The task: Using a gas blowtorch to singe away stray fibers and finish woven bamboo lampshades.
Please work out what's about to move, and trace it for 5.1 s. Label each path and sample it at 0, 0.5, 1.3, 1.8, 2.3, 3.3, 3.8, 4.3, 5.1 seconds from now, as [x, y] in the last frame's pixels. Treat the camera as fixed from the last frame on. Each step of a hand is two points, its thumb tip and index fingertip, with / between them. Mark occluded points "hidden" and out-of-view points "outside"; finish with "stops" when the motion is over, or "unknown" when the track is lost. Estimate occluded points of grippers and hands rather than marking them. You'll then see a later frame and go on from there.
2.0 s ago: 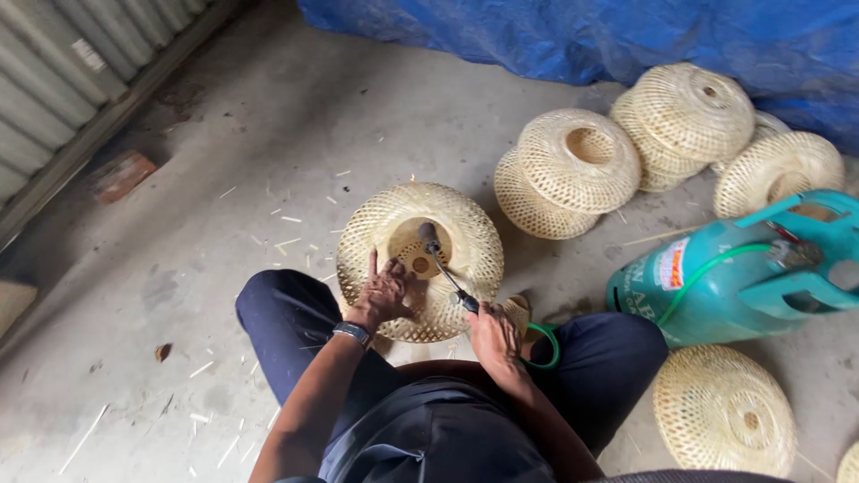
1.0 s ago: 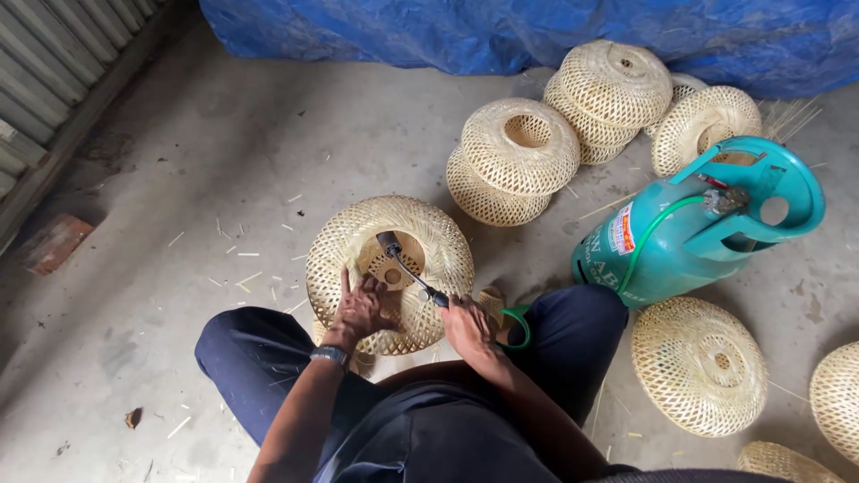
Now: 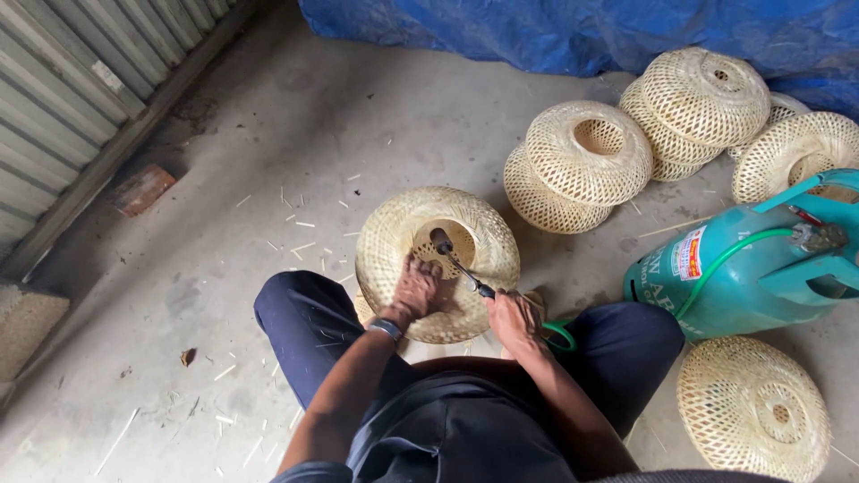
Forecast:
woven bamboo lampshade: [438, 262] [438, 255] [436, 267] [430, 198] [434, 179] [445, 178] [441, 180] [456, 178] [449, 177]
gas blowtorch with green hose: [468, 274] [474, 269] [476, 272] [502, 236] [514, 206] [511, 232] [503, 221] [515, 247] [516, 215]
left hand: [455, 308]/[437, 265] [459, 307]/[444, 263] [447, 312]/[435, 262] [453, 266]/[451, 247] [443, 253]/[441, 236] [429, 264]/[453, 245] [428, 265]/[451, 247] [419, 257]/[440, 241] [435, 262]/[466, 245]
right hand: [487, 298]/[498, 300] [492, 298]/[505, 297] [495, 302]/[508, 298] [521, 254]/[532, 264] [536, 221]/[543, 228] [542, 255]/[554, 263] [535, 246]/[547, 251] [554, 242]/[578, 258] [548, 248]/[553, 231]

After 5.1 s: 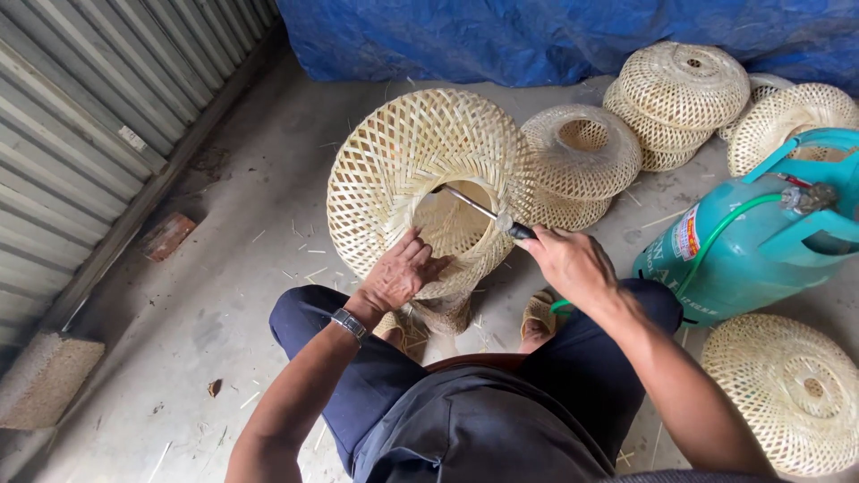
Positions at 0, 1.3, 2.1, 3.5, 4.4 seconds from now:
woven bamboo lampshade: [429, 190] [412, 223] [447, 209] [348, 180] [323, 150]
gas blowtorch with green hose: [493, 216] [488, 236] [480, 229] [520, 233] [522, 220]
left hand: [426, 271]/[453, 252] [463, 264]/[453, 247] [433, 289]/[441, 276] [330, 183]/[349, 198] [279, 180]/[307, 159]
right hand: [525, 243]/[529, 227] [516, 242]/[526, 259] [518, 235]/[536, 253] [578, 268]/[585, 278] [567, 265]/[568, 270]

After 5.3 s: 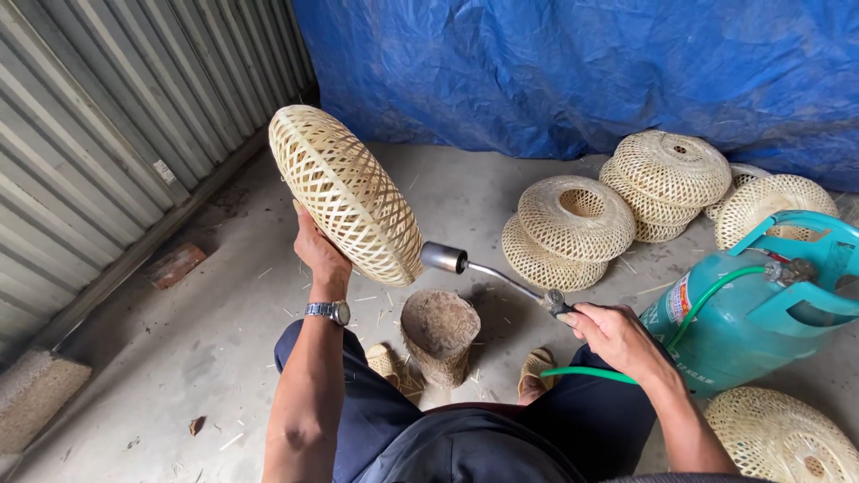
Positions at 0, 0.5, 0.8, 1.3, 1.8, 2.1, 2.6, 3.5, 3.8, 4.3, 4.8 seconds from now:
woven bamboo lampshade: [346, 195] [347, 185] [357, 211] [335, 196] [335, 209] [342, 210] [362, 218] [367, 196] [367, 200] [367, 202] [355, 185]
gas blowtorch with green hose: [518, 284] [525, 267] [520, 276] [514, 264] [516, 266] [523, 254] [526, 258] [524, 272] [518, 275] [524, 274] [518, 286]
left hand: [299, 207]/[321, 196] [302, 206]/[322, 192] [305, 196]/[327, 197] [296, 209]/[320, 199] [309, 225]/[324, 208] [324, 222]/[342, 223] [313, 207]/[331, 202] [317, 202]/[341, 193] [312, 206]/[341, 200] [323, 202]/[343, 199] [300, 207]/[343, 196]
right hand: [572, 321]/[574, 325] [575, 309]/[574, 313] [572, 319]/[568, 314] [566, 315]/[560, 310] [560, 311]/[557, 307] [570, 296]/[568, 295] [575, 302]/[583, 324] [577, 313]/[582, 325] [572, 311]/[576, 320] [576, 316]/[576, 317] [574, 320]/[576, 324]

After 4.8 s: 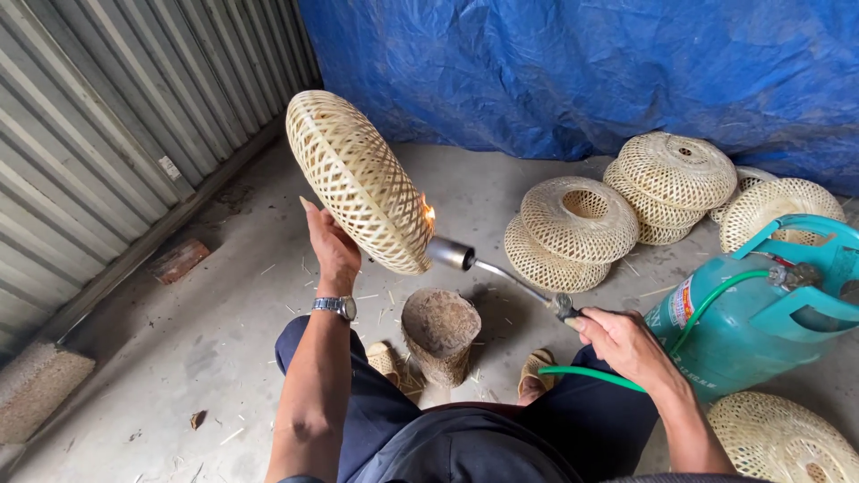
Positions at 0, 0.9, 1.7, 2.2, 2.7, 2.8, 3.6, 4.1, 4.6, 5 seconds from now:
woven bamboo lampshade: [360, 182] [361, 192] [363, 211] [360, 207] [348, 183] [345, 182] [361, 190] [381, 202] [376, 189] [376, 205]
left hand: [305, 204]/[348, 193] [300, 208]/[347, 190] [307, 218]/[341, 204] [312, 227]/[341, 232] [306, 217]/[324, 203] [306, 218]/[320, 201] [292, 195]/[341, 185] [295, 197]/[351, 199] [303, 201]/[353, 196] [304, 203]/[351, 207]
right hand: [579, 319]/[581, 323] [584, 324]/[578, 325] [575, 323]/[578, 332] [570, 325]/[565, 324] [574, 325]/[577, 336] [575, 324]/[578, 336] [571, 324]/[577, 345] [579, 321]/[583, 342] [579, 327]/[581, 343] [579, 319]/[580, 335]

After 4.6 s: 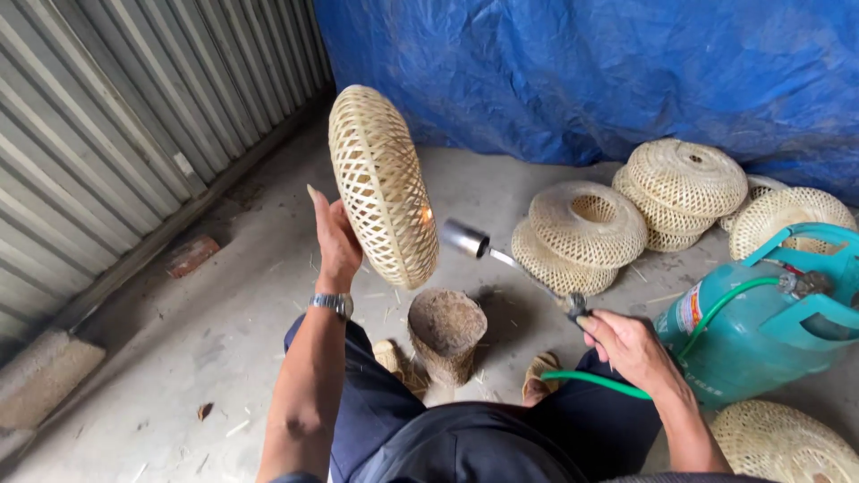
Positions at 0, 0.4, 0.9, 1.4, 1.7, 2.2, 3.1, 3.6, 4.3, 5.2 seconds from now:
woven bamboo lampshade: [384, 186] [384, 203] [380, 188] [394, 207] [388, 192] [384, 205] [371, 225] [414, 238] [389, 248] [383, 282]
gas blowtorch with green hose: [537, 279] [532, 278] [534, 277] [541, 274] [541, 280] [548, 276] [554, 257] [567, 255] [574, 250] [610, 230]
left hand: [312, 197]/[362, 193] [312, 199]/[359, 203] [313, 199]/[365, 196] [335, 208]/[362, 218] [316, 203]/[362, 207] [351, 220]/[364, 212] [396, 235]/[390, 225] [375, 221]/[387, 225] [343, 231]/[354, 214] [313, 254]/[340, 249]
right hand: [584, 328]/[586, 344] [585, 320]/[585, 336] [583, 322]/[587, 338] [590, 320]/[594, 335] [595, 325]/[596, 337] [600, 322]/[602, 334] [606, 299]/[603, 295] [618, 300]/[622, 318] [639, 283]/[639, 301] [669, 258]/[679, 283]

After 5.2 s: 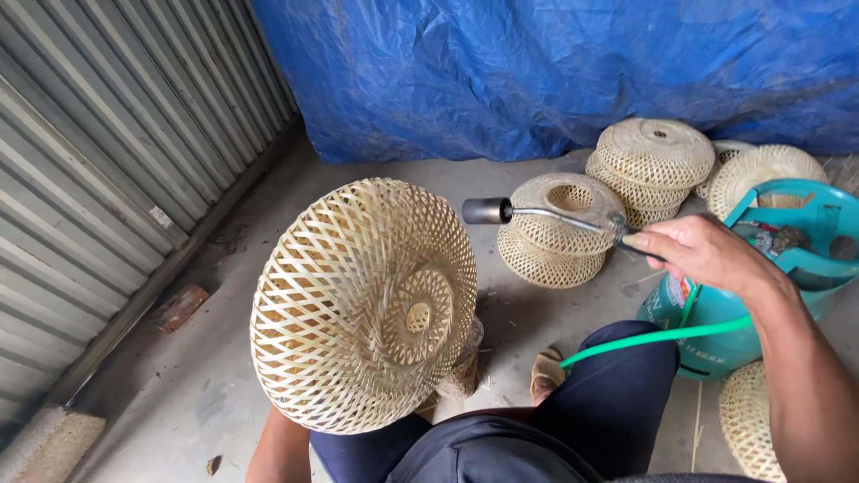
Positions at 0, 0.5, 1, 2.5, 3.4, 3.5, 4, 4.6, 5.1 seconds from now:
woven bamboo lampshade: [364, 305] [359, 289] [345, 272] [343, 261] [361, 264] [361, 266] [385, 280] [362, 266] [352, 260]
gas blowtorch with green hose: [577, 221] [563, 226] [568, 259] [524, 293] [527, 280] [535, 286] [529, 212] [545, 276] [551, 225]
left hand: [288, 287]/[316, 278] [274, 333]/[300, 317] [267, 355]/[292, 335] [298, 295]/[305, 274] [298, 286]/[324, 270] [298, 287]/[326, 271] [322, 279]/[346, 273] [302, 285]/[322, 267] [294, 269]/[321, 251]
right hand: [637, 241]/[651, 264] [628, 245]/[645, 268] [624, 272]/[651, 299] [586, 306]/[608, 322] [588, 282]/[604, 306] [589, 287]/[614, 311] [595, 227]/[611, 257] [596, 285]/[628, 307] [595, 235]/[616, 263]

